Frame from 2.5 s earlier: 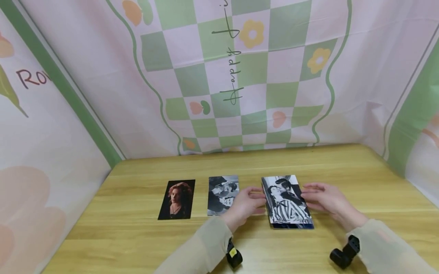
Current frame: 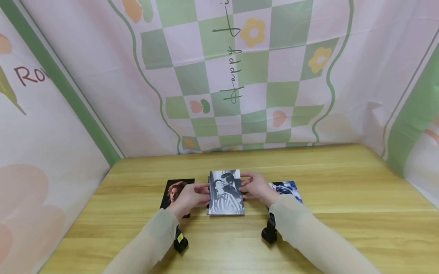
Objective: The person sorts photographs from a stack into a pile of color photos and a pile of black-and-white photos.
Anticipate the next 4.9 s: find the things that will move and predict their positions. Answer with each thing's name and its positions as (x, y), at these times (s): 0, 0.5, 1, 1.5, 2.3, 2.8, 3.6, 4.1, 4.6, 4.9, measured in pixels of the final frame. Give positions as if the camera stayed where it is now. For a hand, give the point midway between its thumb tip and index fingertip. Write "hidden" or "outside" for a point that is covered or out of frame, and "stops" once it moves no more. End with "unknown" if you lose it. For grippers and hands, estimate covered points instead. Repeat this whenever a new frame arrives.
blue-toned color photo: (288, 190) (288, 190) (288, 190) (288, 190) (288, 190) (288, 190) (288, 190) (288, 190) (288, 205) (289, 204)
left hand: (219, 191) (217, 193) (218, 194) (219, 194) (222, 187) (238, 184) (266, 191) (272, 199) (277, 202) (278, 202)
right hand: (249, 183) (245, 185) (245, 185) (246, 186) (249, 175) (264, 168) (293, 176) (309, 187) (310, 192) (311, 193)

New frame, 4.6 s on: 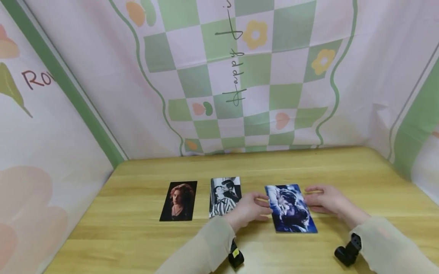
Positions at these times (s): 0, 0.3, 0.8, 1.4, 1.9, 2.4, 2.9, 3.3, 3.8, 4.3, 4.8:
blue-toned color photo: (290, 208) (291, 207) (291, 207) (291, 205) (291, 203) (279, 200) (255, 198) (236, 198) (211, 193) (190, 195) (181, 196)
left hand: (280, 206) (281, 206) (281, 205) (282, 203) (278, 199) (268, 196) (246, 193) (228, 194) (204, 191) (183, 193) (175, 197)
right hand: (315, 196) (315, 196) (314, 197) (315, 194) (314, 192) (301, 190) (280, 188) (261, 187) (236, 183) (215, 185) (208, 186)

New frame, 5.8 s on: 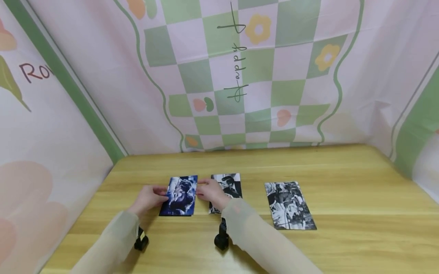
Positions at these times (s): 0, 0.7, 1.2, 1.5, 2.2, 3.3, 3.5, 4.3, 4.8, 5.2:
black-and-white photo of a crowded scene: (289, 205) (289, 205) (289, 205) (289, 205) (289, 205) (289, 205) (289, 205) (292, 206) (296, 204) (298, 201)
left hand: (177, 195) (178, 190) (193, 188) (205, 186) (246, 179) (276, 195) (277, 197) (280, 199) (282, 197) (282, 195)
right hand: (206, 185) (207, 184) (219, 178) (233, 175) (273, 167) (310, 187) (312, 190) stops

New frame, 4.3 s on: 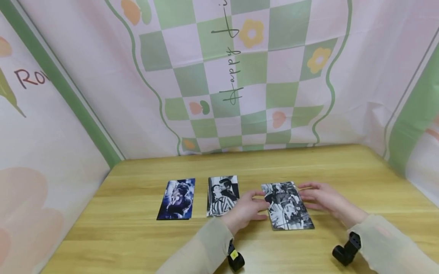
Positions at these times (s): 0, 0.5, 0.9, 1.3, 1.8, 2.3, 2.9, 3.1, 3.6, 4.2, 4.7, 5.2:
black-and-white photo of a crowded scene: (287, 205) (290, 202) (292, 199) (283, 197) (270, 193) (241, 189) (225, 191) (222, 192) (222, 193) (222, 190) (222, 192) (223, 194)
left hand: (277, 200) (279, 198) (279, 196) (272, 194) (259, 190) (232, 189) (218, 192) (215, 194) (216, 195) stops
right hand: (309, 190) (312, 189) (310, 189) (302, 187) (290, 183) (263, 178) (247, 182) (245, 183) stops

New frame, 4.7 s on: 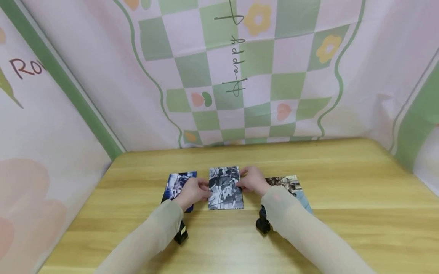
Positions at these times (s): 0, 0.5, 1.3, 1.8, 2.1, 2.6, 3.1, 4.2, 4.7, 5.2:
color photo with brown and pale blue scene: (290, 187) (290, 187) (290, 187) (290, 187) (290, 187) (290, 187) (290, 187) (290, 187) (290, 199) (290, 199)
left hand: (220, 189) (221, 190) (227, 180) (246, 176) (261, 178) (275, 188) (278, 195) stops
right hand: (247, 181) (248, 181) (255, 168) (277, 164) (290, 165) (306, 178) (315, 187) stops

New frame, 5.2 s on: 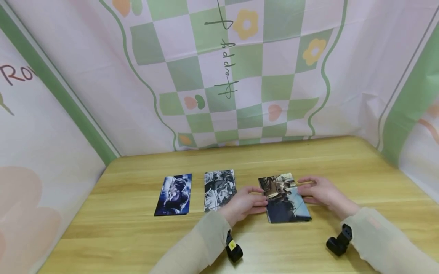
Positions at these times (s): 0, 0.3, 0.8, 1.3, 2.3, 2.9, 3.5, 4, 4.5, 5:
color photo with brown and pale blue scene: (283, 197) (284, 197) (284, 196) (276, 193) (225, 187) (192, 188) (175, 192) stops
left hand: (274, 194) (273, 195) (271, 193) (266, 192) (219, 186) (187, 188) (169, 194) stops
right hand: (307, 187) (307, 187) (306, 186) (299, 182) (251, 177) (217, 178) (200, 183) (199, 188) (198, 190) (199, 186)

